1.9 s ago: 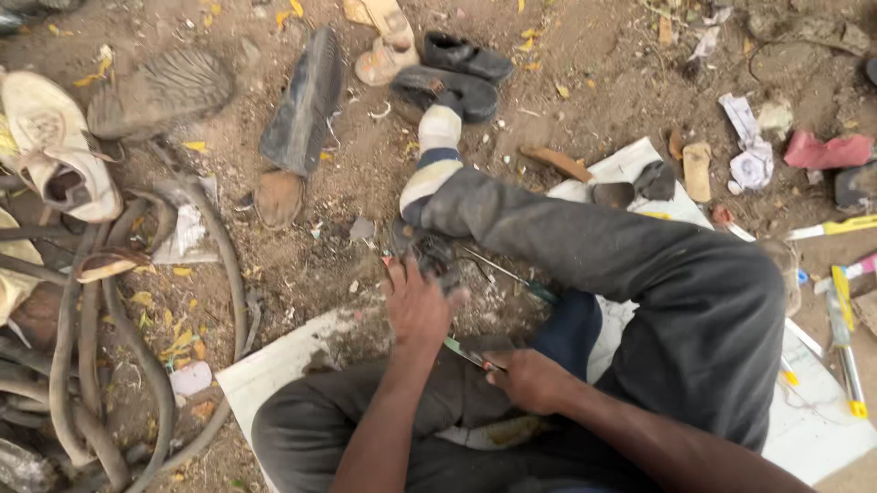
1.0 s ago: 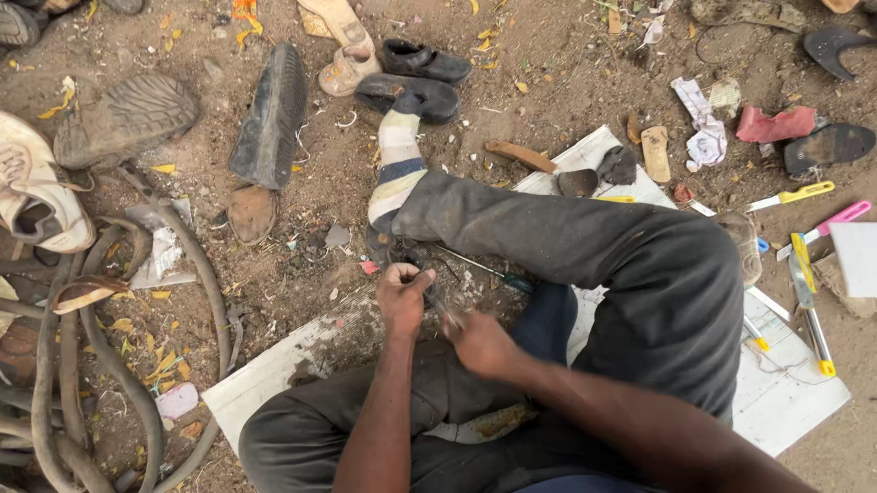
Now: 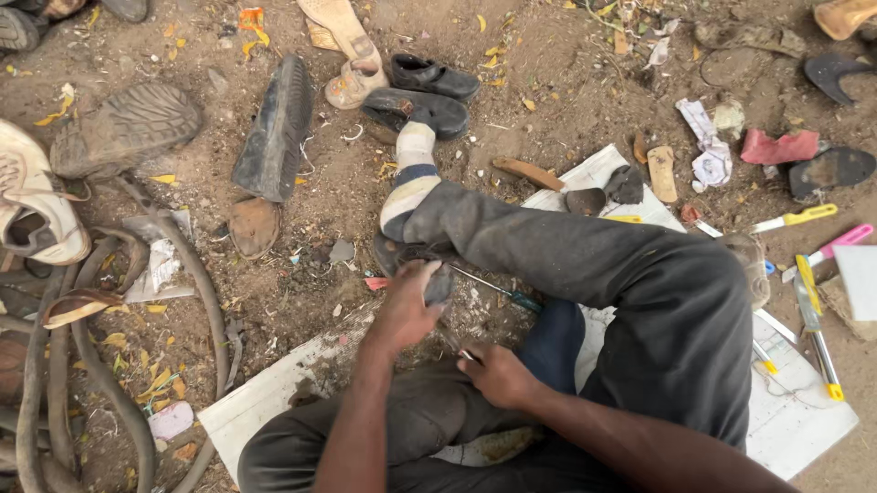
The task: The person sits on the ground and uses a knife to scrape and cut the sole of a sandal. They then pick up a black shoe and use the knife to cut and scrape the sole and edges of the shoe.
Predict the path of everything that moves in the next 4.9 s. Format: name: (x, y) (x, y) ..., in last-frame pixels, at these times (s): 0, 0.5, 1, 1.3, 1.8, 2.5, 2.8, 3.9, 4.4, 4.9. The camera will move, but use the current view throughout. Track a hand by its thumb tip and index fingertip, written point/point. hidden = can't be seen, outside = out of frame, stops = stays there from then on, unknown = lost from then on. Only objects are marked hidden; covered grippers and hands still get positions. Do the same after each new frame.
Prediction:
knife with orange-collared handle: (463, 352) (486, 312) (481, 291) (473, 290) (430, 279) (422, 321) (415, 352) (433, 318) (454, 349) (425, 354)
small brown sandal: (422, 268) (432, 273) (374, 293) (387, 277) (371, 284) (383, 259) (380, 262) (401, 281) stops
left hand: (445, 299)/(436, 265) (459, 318)/(438, 290) (441, 284)/(415, 276) (426, 278)/(403, 269) (409, 260)/(396, 272) (383, 254)/(368, 271) (367, 257)/(360, 259) (402, 265)/(401, 265) (384, 254)/(386, 249) (352, 255)/(367, 261)
right hand: (462, 361)/(465, 360) (487, 335)/(490, 336) (487, 321)/(488, 302) (478, 319)/(480, 300) (433, 292)/(433, 283) (430, 324)/(437, 325) (418, 355)/(417, 349) (439, 336)/(440, 329) (462, 375)/(465, 367) (417, 368)/(423, 356)

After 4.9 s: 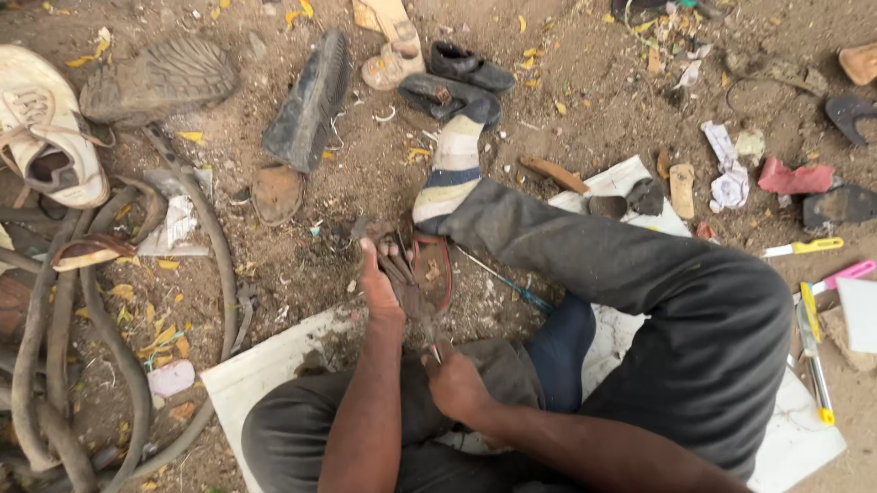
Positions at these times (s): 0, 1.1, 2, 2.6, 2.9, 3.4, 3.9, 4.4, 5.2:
knife with orange-collared handle: (433, 349) (462, 300) (451, 320) (457, 278) (455, 282) (426, 321) (437, 252) (429, 309) (414, 312)
large dusty black shoe: (306, 103) (306, 103) (306, 103) (306, 103) (306, 103) (287, 77) (348, 228) (372, 256) (373, 267)
left hand: (369, 243)/(382, 249) (381, 281)/(368, 274) (499, 193)/(457, 145) (381, 305)/(381, 305) (261, 399)/(267, 397) (305, 132)/(233, 103) (345, 287)/(335, 277) (382, 302)/(379, 290) (378, 311)/(379, 307)
right hand: (424, 363)/(429, 351) (477, 320)/(480, 323) (456, 336)/(458, 323) (466, 311)/(464, 299) (466, 313)/(463, 293) (435, 342)/(435, 322) (446, 296)/(445, 279) (461, 357)/(456, 323) (426, 331)/(423, 322)

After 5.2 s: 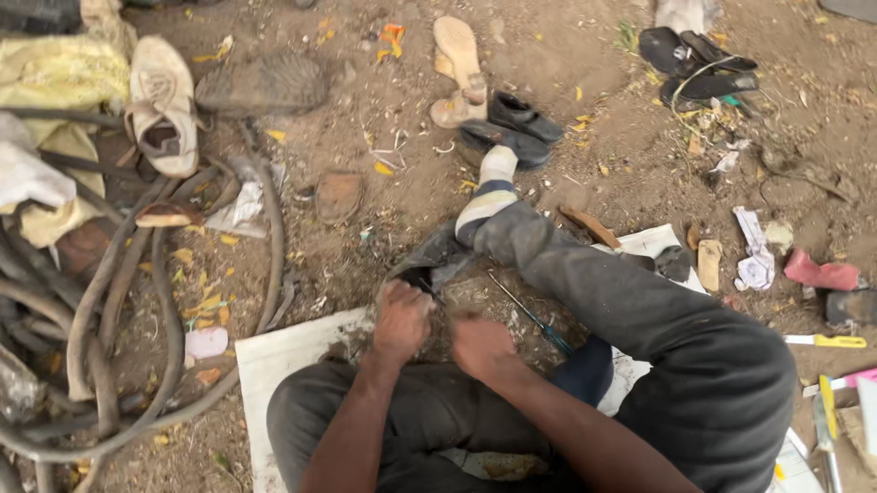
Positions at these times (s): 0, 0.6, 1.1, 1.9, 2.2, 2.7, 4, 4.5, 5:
knife with orange-collared handle: (454, 315) (446, 340) (466, 372) (466, 365) (475, 370) (510, 362) (461, 315) (471, 293) (465, 314)
large dusty black shoe: (430, 263) (437, 264) (454, 287) (475, 291) (481, 298) (432, 307) (404, 294) (424, 290) (430, 284)
left hand: (423, 305)/(424, 302) (429, 295)/(424, 294) (456, 315)/(456, 314) (481, 327)/(480, 322) (463, 337)/(479, 319) (486, 347)/(478, 347) (429, 261)/(429, 259) (458, 289)/(445, 283) (452, 277)/(430, 285)
right hand: (461, 335)/(459, 327) (441, 336)/(438, 329) (466, 383)/(465, 383) (460, 373)/(451, 370) (479, 390)/(471, 383) (513, 379)/(511, 369) (456, 328)/(456, 324) (468, 306)/(470, 301) (466, 345)/(466, 336)

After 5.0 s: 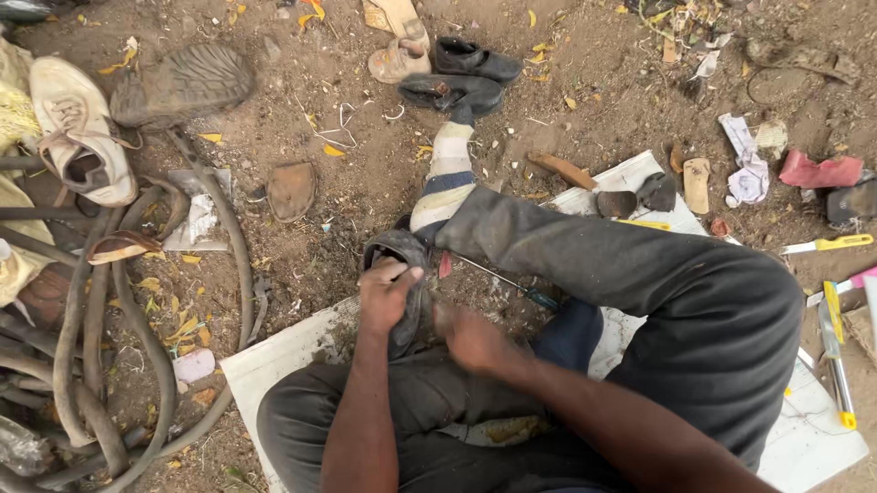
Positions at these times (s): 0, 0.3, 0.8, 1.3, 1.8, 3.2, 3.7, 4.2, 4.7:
knife with orange-collared handle: (438, 310) (441, 339) (444, 309) (447, 339) (453, 419) (383, 261) (451, 323) (413, 272) (449, 303)
large dusty black shoe: (397, 285) (397, 288) (394, 272) (393, 285) (391, 295) (390, 309) (388, 328) (394, 334) (418, 354)
left hand: (415, 278)/(393, 291) (419, 288)/(401, 278) (418, 289)/(373, 291) (408, 285)/(365, 288) (392, 297)/(379, 298) (384, 282)/(376, 288) (386, 294)/(372, 296) (386, 311)/(368, 313) (423, 345)/(409, 361)
right hand: (445, 343)/(444, 331) (446, 357)/(446, 347) (439, 321)/(437, 310) (448, 360)/(448, 343) (471, 439)/(467, 422) (417, 289)/(409, 272) (462, 334)/(451, 316) (449, 300)/(439, 277) (480, 325)/(465, 304)

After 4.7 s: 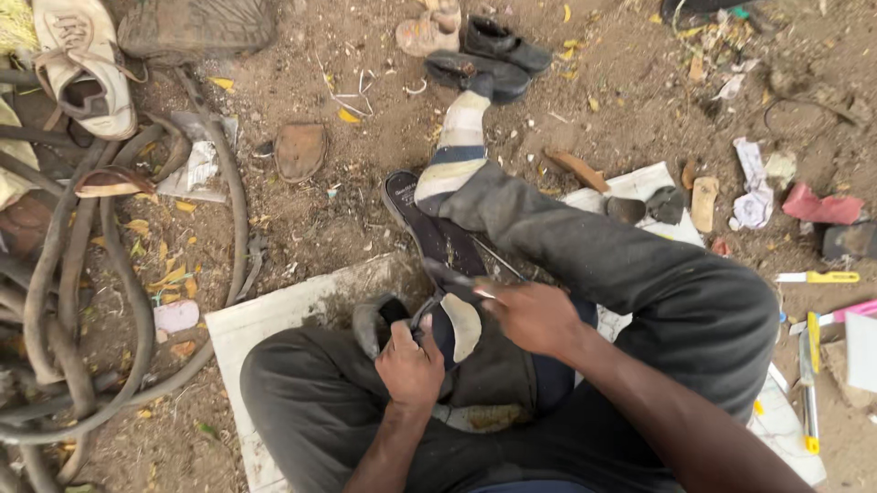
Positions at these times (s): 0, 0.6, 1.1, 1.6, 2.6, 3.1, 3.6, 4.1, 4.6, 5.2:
knife with orange-collared handle: (459, 281) (453, 310) (505, 312) (490, 320) (480, 268) (417, 248) (440, 245) (458, 234) (435, 236) (407, 277)
large dusty black shoe: (418, 329) (396, 370) (364, 320) (367, 312) (399, 278) (95, 301) hidden hidden hidden hidden
black shoe sole: (434, 236) (434, 236) (434, 236) (441, 249) (482, 271) (412, 245) (441, 251) (413, 256) (10, 470) hidden
left hand: (427, 320)/(411, 333) (415, 391)/(407, 396) (339, 334)/(328, 341) (459, 300)/(430, 256) (395, 270)/(375, 295) (186, 319)/(140, 306) (404, 144)/(373, 131) (382, 241)/(364, 236) (99, 432)/(83, 429) (414, 122)/(410, 101)
right hand: (488, 308)/(475, 285) (483, 338)/(460, 311) (523, 330)/(519, 320) (509, 343)/(502, 324) (476, 305)/(490, 279) (435, 288)/(443, 258) (451, 283)/(457, 259) (454, 267)/(464, 248) (436, 269)/(443, 249) (429, 294)/(434, 286)

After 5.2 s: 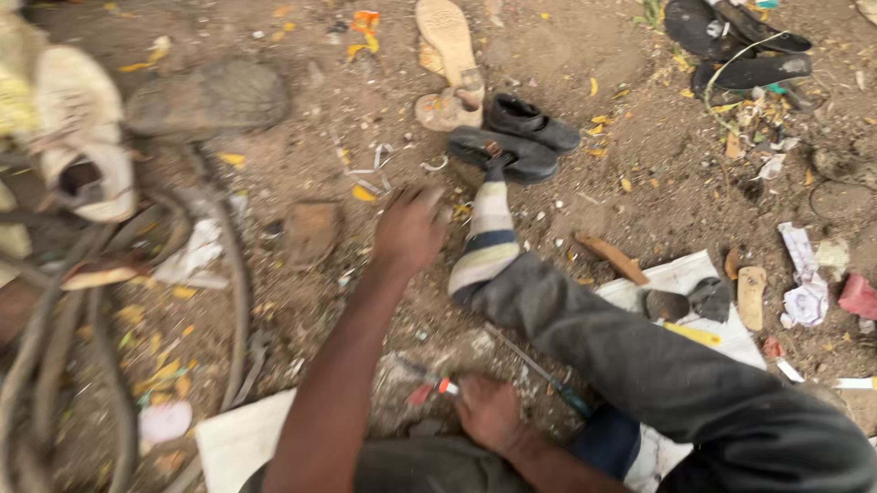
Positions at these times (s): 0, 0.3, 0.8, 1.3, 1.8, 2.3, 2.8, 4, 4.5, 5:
knife with orange-collared handle: (430, 378) (444, 410) (443, 345) (466, 334) (483, 367) (468, 367) (465, 374) (469, 377) (461, 367) (447, 359)
small black buckle shoe: (502, 153) (506, 161) (391, 337) (434, 352) (433, 350) (433, 341) (435, 350) (442, 353) stops
left hand: (440, 216)/(434, 193) (463, 173)/(463, 164) (377, 380)/(369, 355) (447, 375)/(432, 356) (444, 363)/(426, 361) (439, 363)/(415, 352) (437, 368)/(421, 364) (437, 370)/(421, 372) (431, 365)/(416, 371) (437, 368)/(423, 365)
right hand: (454, 397)/(460, 389) (451, 414)/(450, 391) (460, 376)/(469, 376) (466, 389)/(473, 389) (500, 396)/(499, 376) (485, 402)/(486, 373) (485, 403)/(489, 388) (489, 418)/(501, 410) (468, 381)/(484, 390) (456, 386)/(461, 400)

